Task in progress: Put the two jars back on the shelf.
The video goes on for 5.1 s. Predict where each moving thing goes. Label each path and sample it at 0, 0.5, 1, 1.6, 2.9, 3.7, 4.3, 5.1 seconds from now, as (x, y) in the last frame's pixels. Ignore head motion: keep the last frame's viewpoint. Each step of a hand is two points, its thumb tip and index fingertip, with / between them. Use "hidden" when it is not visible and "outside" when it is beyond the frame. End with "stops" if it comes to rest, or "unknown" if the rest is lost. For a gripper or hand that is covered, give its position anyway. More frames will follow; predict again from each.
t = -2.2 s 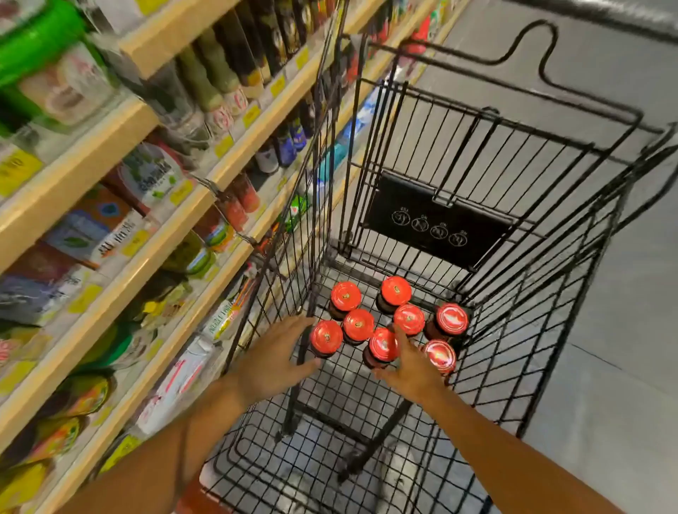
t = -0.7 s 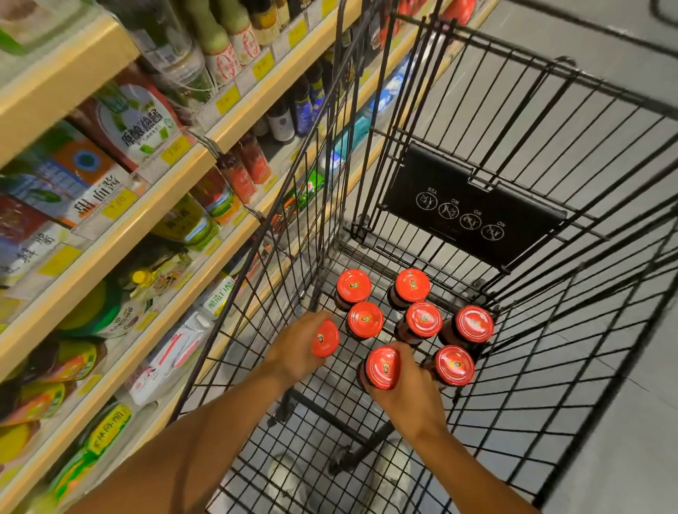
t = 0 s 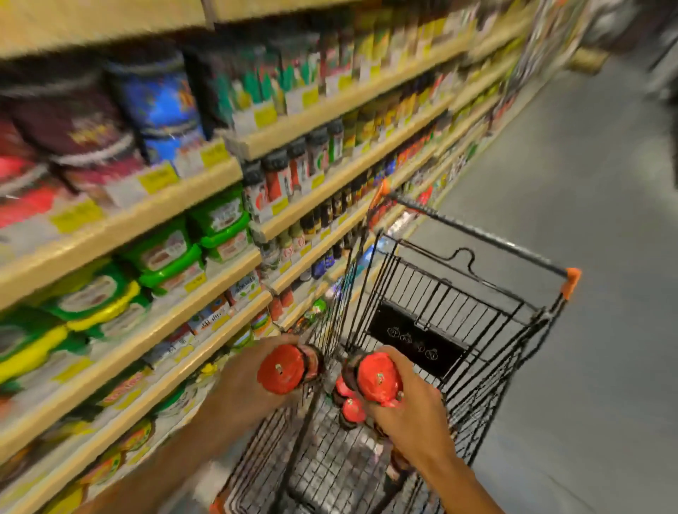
red-lidded chili sauce jar: (289, 367) (50, 323) hidden hidden hidden hidden hidden hidden
red-lidded chili sauce jar: (372, 377) (252, 321) outside hidden hidden hidden hidden hidden
left hand: (302, 399)/(300, 342) (98, 376)/(47, 259) unknown
right hand: (351, 404)/(376, 350) (217, 380)/(254, 278) outside unknown

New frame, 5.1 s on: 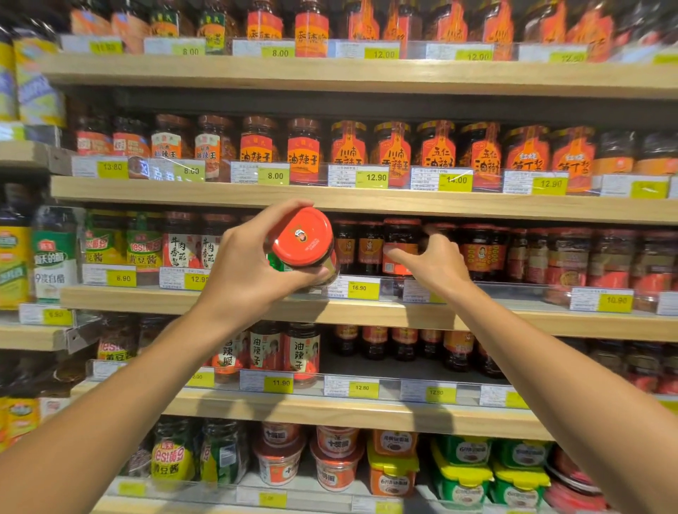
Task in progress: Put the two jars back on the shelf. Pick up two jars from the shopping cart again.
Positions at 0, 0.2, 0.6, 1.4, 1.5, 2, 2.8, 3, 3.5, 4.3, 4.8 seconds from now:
red-lidded chili sauce jar: (305, 244) (331, 238) (349, 243) (353, 244) (353, 244) (356, 246) (357, 246) (357, 246) (357, 246) hidden hidden
left hand: (331, 275)/(312, 201) (355, 265)/(334, 198) (368, 270)/(348, 205) (370, 256)/(345, 232) (369, 254)/(342, 237) (375, 234)/(350, 245) (361, 273)/(350, 237) (384, 321)/(391, 292) (555, 478)/(548, 433) outside outside
right hand: (388, 245)/(421, 254) (398, 249)/(435, 228) (432, 255)/(453, 224) (428, 259)/(444, 231) (421, 259)/(439, 232) (437, 259)/(452, 231) (467, 279)/(475, 247) (480, 308)/(483, 273) (638, 478)/(630, 420) outside unknown

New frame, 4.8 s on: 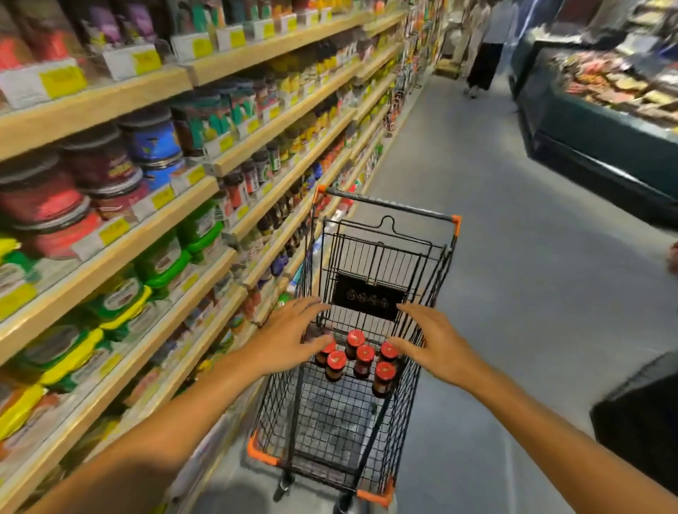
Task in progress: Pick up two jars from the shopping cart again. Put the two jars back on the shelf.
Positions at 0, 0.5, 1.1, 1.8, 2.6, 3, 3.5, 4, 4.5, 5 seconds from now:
red-lidded chili sauce jar: (335, 366) (335, 366) (335, 366) (335, 363) (351, 365) (351, 366) (351, 350) (342, 307) (279, 289) (181, 328)
red-lidded chili sauce jar: (325, 351) (325, 351) (325, 351) (325, 351) (325, 351) (325, 348) (322, 340) (283, 301) (169, 310) outside
left hand: (335, 336)/(328, 305) (344, 330)/(327, 317) (321, 363)/(315, 348) (318, 365)/(312, 348) (326, 365)/(313, 339) (332, 361)/(325, 340) (334, 348)/(324, 329) (299, 318)/(280, 286) (196, 335)/(161, 288) (43, 485)/outside
right hand: (389, 338)/(398, 303) (381, 327)/(380, 309) (340, 361)/(348, 338) (327, 377)/(336, 355) (342, 375)/(350, 358) (342, 376)/(350, 359) (343, 362)/(350, 345) (328, 327)/(342, 297) (267, 325)/(275, 277) (176, 377)/(173, 303)

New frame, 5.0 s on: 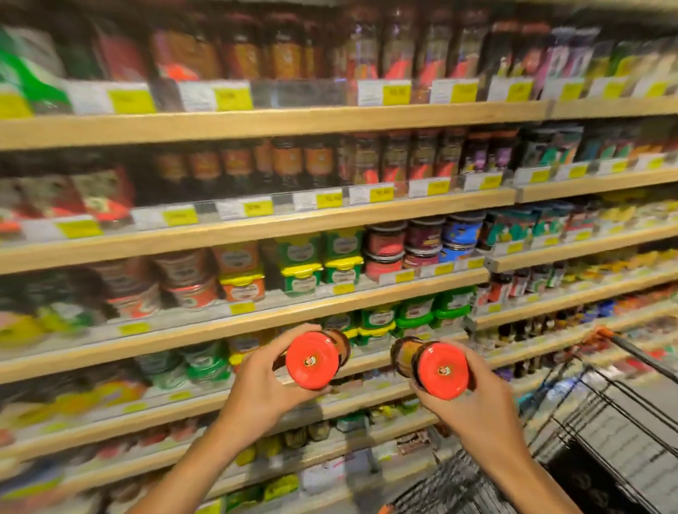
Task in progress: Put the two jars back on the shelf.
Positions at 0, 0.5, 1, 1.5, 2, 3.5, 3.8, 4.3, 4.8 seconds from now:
red-lidded chili sauce jar: (431, 366) (307, 325) (212, 194) (241, 46) (299, 19) (307, 39) (302, 38) (299, 42) (305, 42)
red-lidded chili sauce jar: (318, 357) (158, 332) (61, 232) (69, 165) (153, 122) (164, 24) (171, 16) (196, 3) (238, 27)
left hand: (333, 392)/(322, 330) (185, 372)/(152, 306) (82, 286)/(62, 206) (94, 212)/(78, 135) (185, 169)/(159, 99) (202, 70)/outside (211, 64)/outside (231, 45)/outside (260, 66)/(235, 17)
right hand: (410, 395)/(436, 347) (280, 372)/(306, 311) (187, 231)/(223, 181) (209, 63)/(259, 33) (275, 31)/(308, 0) (286, 33)/(324, 49) (281, 25)/(324, 50) (278, 29)/(319, 57) (295, 50)/(323, 54)

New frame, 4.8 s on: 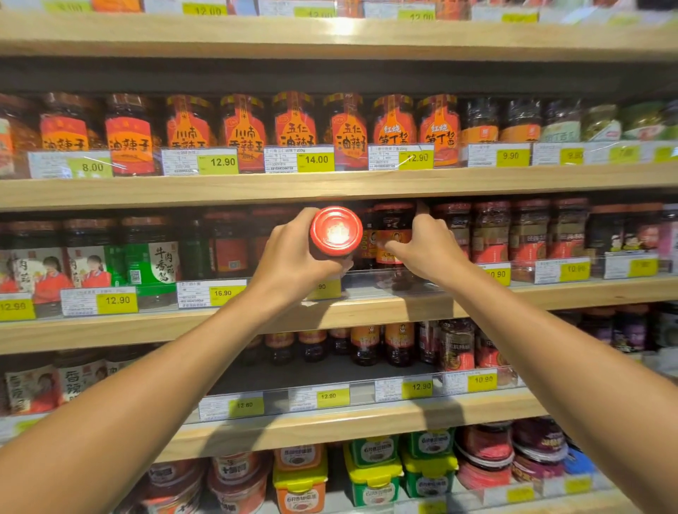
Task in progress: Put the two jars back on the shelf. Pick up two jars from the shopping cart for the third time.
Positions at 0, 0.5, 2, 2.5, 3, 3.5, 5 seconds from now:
left hand: (354, 265)/(333, 225) (353, 231)/(322, 247) (365, 368)/(374, 329) outside/(469, 472) outside outside outside
right hand: (383, 241)/(414, 245) (385, 239)/(415, 245) (438, 353)/(440, 297) outside/(564, 487) outside unknown

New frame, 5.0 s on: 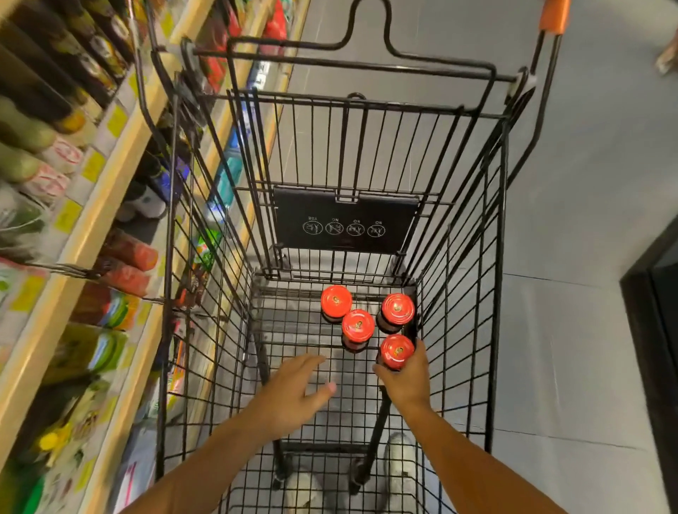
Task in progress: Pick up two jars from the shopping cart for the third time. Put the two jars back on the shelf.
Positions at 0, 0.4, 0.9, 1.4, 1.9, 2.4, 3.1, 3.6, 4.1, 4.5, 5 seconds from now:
red-lidded chili sauce jar: (395, 353) (397, 356) (395, 384) (396, 381) (385, 374) outside hidden hidden hidden hidden hidden
red-lidded chili sauce jar: (357, 330) (357, 330) (357, 330) (357, 337) (280, 343) outside hidden hidden hidden hidden hidden
left hand: (334, 384)/(327, 353) (337, 379)/(327, 344) (379, 351)/(359, 334) (378, 354)/(361, 332) (313, 376)/(279, 326) outside unknown
right hand: (369, 369)/(410, 341) (376, 364)/(402, 347) (367, 389)/(406, 367) (370, 389)/(405, 364) (355, 400)/(388, 352) outside/(436, 350) unknown

